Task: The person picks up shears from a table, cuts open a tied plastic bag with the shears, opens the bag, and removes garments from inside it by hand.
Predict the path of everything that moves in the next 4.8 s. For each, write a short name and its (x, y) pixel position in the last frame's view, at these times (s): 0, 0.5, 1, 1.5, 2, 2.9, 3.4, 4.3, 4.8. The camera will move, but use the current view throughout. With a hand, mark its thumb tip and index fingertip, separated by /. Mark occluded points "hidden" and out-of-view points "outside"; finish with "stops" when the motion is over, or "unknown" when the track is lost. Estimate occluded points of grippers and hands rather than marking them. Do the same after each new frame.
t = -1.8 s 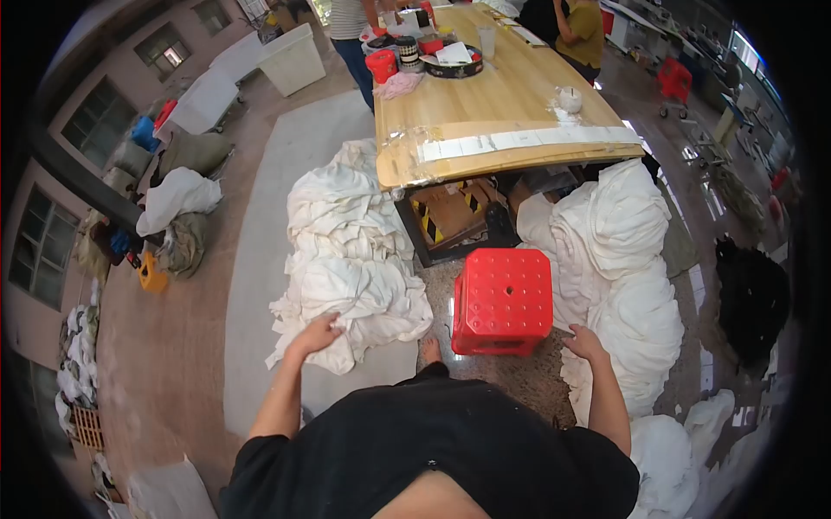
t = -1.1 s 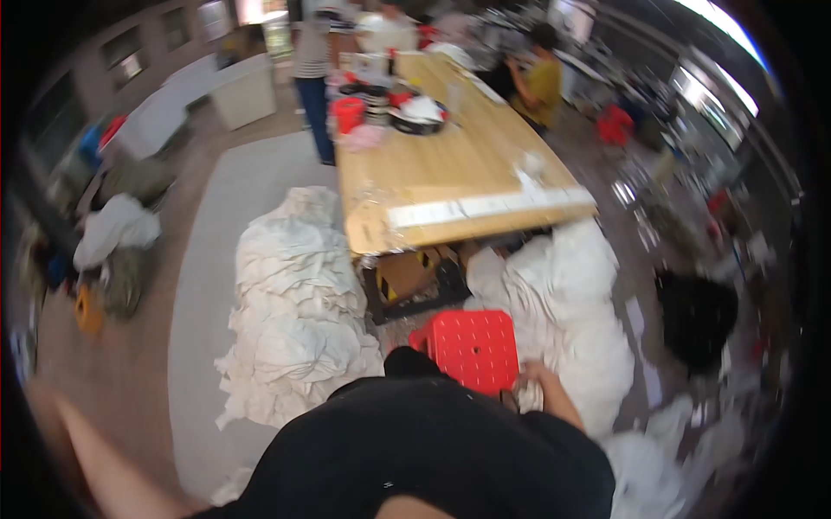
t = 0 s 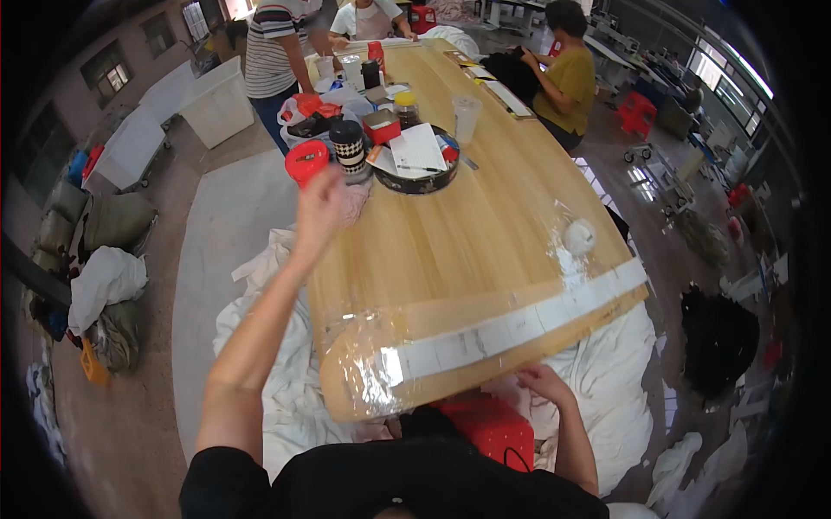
blue-handled shears: (441, 143) (443, 119) (442, 118) (560, 408) outside hidden hidden hidden hidden
large white plastic sack: (630, 513) (630, 513) (630, 513) (630, 513) (630, 513) (630, 513) outside stops
left hand: (341, 190)/(338, 174) (386, 262)/(385, 238) (386, 260)/(384, 238) (375, 270)/(377, 254) (418, 484)/(436, 465) outside outside outside outside
right hand: (517, 376)/(517, 372) (453, 146)/(454, 142) (461, 142)/(463, 140) (561, 373)/(564, 354) outside unknown

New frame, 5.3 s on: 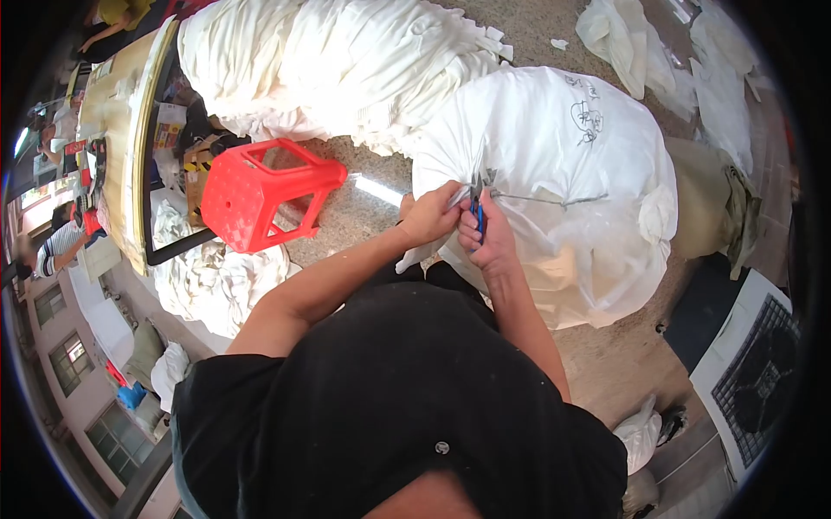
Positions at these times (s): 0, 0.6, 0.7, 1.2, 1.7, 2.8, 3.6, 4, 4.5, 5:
blue-handled shears: (478, 208) (493, 206) (524, 235) (599, 347) (620, 227) (592, 240) (586, 251) (594, 239) (573, 230) (575, 230)
large white plastic sack: (548, 192) (554, 195) (544, 195) (555, 202) stops
grey fabric tie string: (491, 189) (484, 205) (505, 228) (583, 346) (587, 233) (559, 231) (547, 260) stops
left hand: (456, 207)/(460, 193) (463, 197)/(456, 192) (446, 182)/(439, 172) (605, 206)/(595, 170) (579, 299)/(592, 290) (554, 248)/(545, 223) (556, 242)/(558, 245) stops
right hand: (488, 190)/(467, 205) (492, 214)/(500, 208) (523, 235)/(528, 236) (577, 351)/(580, 338) (612, 228)/(607, 216) (587, 241)/(582, 240) (596, 231)/(572, 243) (598, 218)/(578, 237) (571, 214)/(569, 235) (572, 210)/(568, 234)

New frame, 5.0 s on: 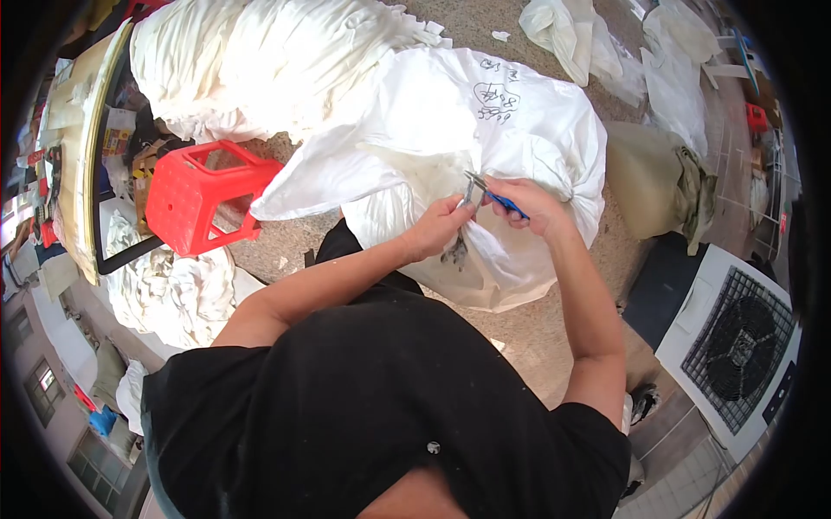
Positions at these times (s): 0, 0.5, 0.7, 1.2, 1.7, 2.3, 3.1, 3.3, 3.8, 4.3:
blue-handled shears: (495, 196) (495, 198) (548, 209) (602, 254) (588, 252) (561, 250) (557, 235) (556, 236) (552, 245) (554, 243)
large white plastic sack: (470, 174) (470, 174) (473, 171) (490, 179) (517, 175) (518, 178) (518, 183) (518, 182) (519, 184) (513, 181)
grey fabric tie string: (464, 221) (467, 236) (504, 249) (529, 238) (529, 238) (565, 215) (569, 223) (568, 223) (576, 229) (564, 228)
left hand: (471, 208)/(474, 217) (474, 230)/(470, 241) (480, 267)/(486, 260) (495, 185)/(500, 177) (593, 193)/(578, 222) (545, 222)/(548, 216) (542, 224)/(552, 214) (542, 224)/(551, 216) (547, 230)/(552, 219) (537, 228)/(543, 222)
right hand: (488, 175)/(488, 202) (498, 195)/(498, 213) (526, 203)/(529, 204) (588, 242)/(595, 241) (581, 236)/(585, 232) (577, 242)/(549, 241) (572, 232)/(547, 237) (571, 227)/(549, 236) (565, 240)/(543, 247) (567, 231)/(547, 241)

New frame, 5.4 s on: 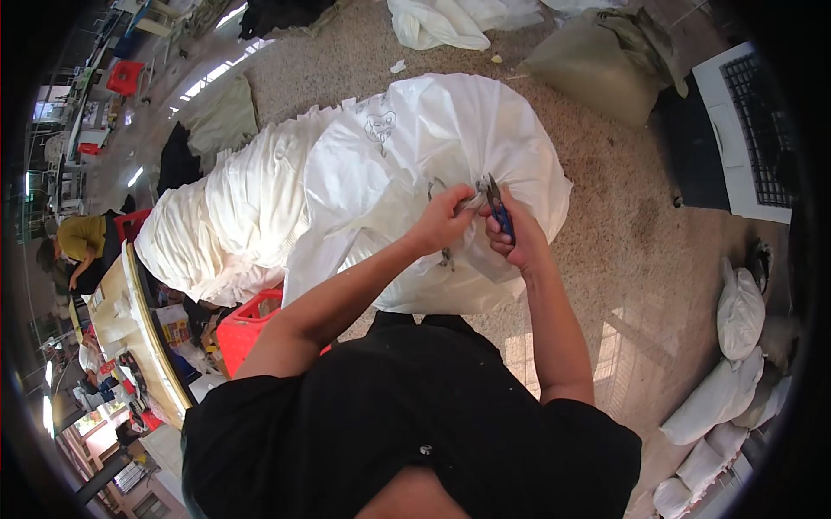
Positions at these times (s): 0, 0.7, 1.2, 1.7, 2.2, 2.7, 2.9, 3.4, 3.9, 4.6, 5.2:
blue-handled shears: (500, 210) (498, 224) (481, 234) (471, 228) (440, 235) (451, 220) (431, 258) (399, 234) (376, 193) (399, 201) (427, 174)
large white plastic sack: (435, 188) (433, 189) (414, 196) (408, 203) (411, 212) (411, 230) (406, 236) (408, 206) stops
grey fabric tie string: (469, 200) (454, 192) (427, 247) (436, 234) (456, 290) (470, 321) (448, 340) (375, 291) (360, 279) (356, 271) (413, 235)
left hand: (473, 210)/(475, 203) (460, 202)/(460, 194) (489, 344)/(490, 342) (437, 199)/(444, 198) (463, 360)/(466, 349) (465, 388)/(474, 377) (420, 339)/(436, 325) (361, 237)/(372, 236) (353, 232)/(363, 229) (357, 235)/(369, 232) (412, 173)/(406, 177)
right hand: (507, 185)/(488, 212) (504, 207)/(488, 228) (460, 232)/(462, 221) (455, 245)/(454, 241) (434, 238)/(440, 238) (434, 233)/(430, 234) (415, 268)/(414, 268) (397, 202)/(384, 223) (367, 174)/(378, 203) (389, 180)/(391, 207) (414, 157)/(405, 174)

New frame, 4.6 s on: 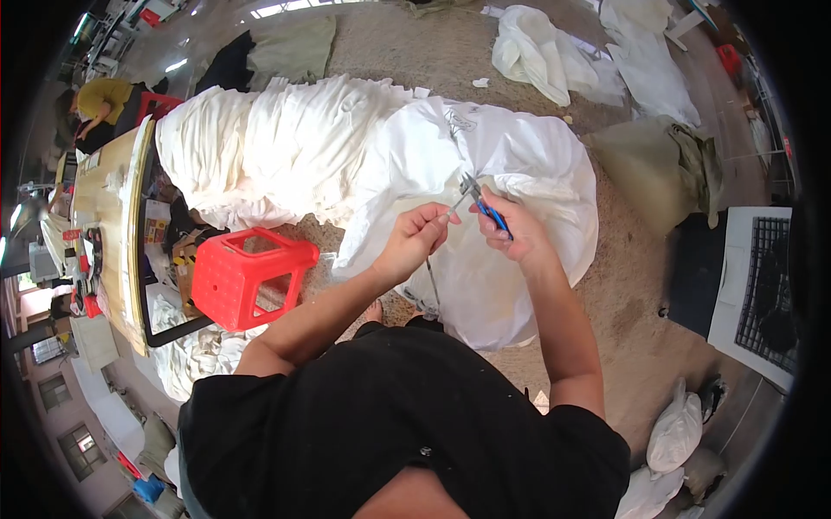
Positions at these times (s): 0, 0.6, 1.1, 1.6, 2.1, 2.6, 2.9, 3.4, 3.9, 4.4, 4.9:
blue-handled shears: (487, 209) (527, 199) (533, 189) (384, 313) (415, 400) (458, 464) (489, 504) (512, 509) (452, 452) (445, 442) (434, 469)
large white plastic sack: (480, 218) (480, 218) (480, 218) (480, 218) (391, 281) (360, 362) (387, 453) (384, 497) (419, 458) (468, 356) (470, 292)
grey fabric tie string: (431, 253) (469, 243) (489, 260) (292, 256) (304, 361) (380, 435) (412, 467) (425, 493) (370, 504) (401, 481) (417, 475)
left hand: (445, 221)/(458, 223) (493, 189)/(486, 190) (472, 274)/(492, 267) (291, 271)/(291, 274) (309, 359)/(310, 364) (351, 375)/(349, 360) (406, 383)/(410, 367) (427, 508)/(432, 498) (361, 507)/(367, 503) (379, 503)/(387, 498) (431, 443)/(438, 442)
right hand: (488, 187)/(476, 211) (523, 181)/(508, 190) (517, 186)/(511, 199) (370, 324)/(363, 316) (403, 399)/(399, 402) (435, 477)/(434, 467) (482, 497)/(472, 491) (496, 503)/(490, 490) (445, 458)/(456, 444) (419, 446)/(420, 440) (421, 471)/(419, 465)

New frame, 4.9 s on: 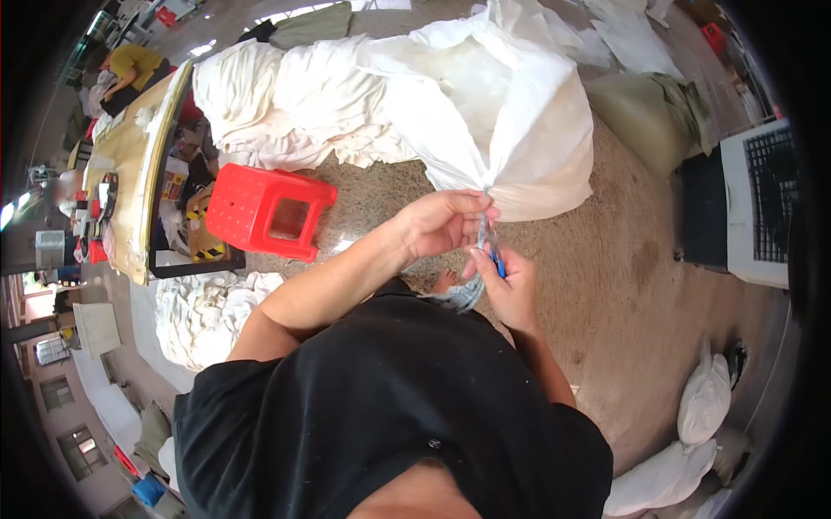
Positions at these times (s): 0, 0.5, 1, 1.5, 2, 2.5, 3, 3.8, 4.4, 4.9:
blue-handled shears: (495, 252) (503, 212) (495, 207) (510, 210) (459, 206) (246, 223) (193, 228) (125, 223) (102, 213) hidden
grey fabric tie string: (473, 266) (433, 269) (442, 267) (442, 264) hidden hidden hidden hidden hidden hidden
left hand: (486, 195)/(493, 203) (465, 201)/(478, 212) (466, 208)/(478, 219) (465, 205)/(474, 213) (456, 239)/(460, 229) (244, 204)/(256, 199) (207, 227)/(210, 221) (131, 219)/(132, 214) (123, 196)/(125, 196) (152, 192)/(155, 189)
right hand: (478, 253)/(473, 257) (500, 222)/(514, 203) (491, 217)/(501, 198) (502, 221)/(514, 206) (465, 216)/(486, 175) (283, 223)/(276, 176) (253, 202)/(251, 181) (217, 187)/(219, 179) (206, 191)/(210, 181) (233, 221)/(235, 205)

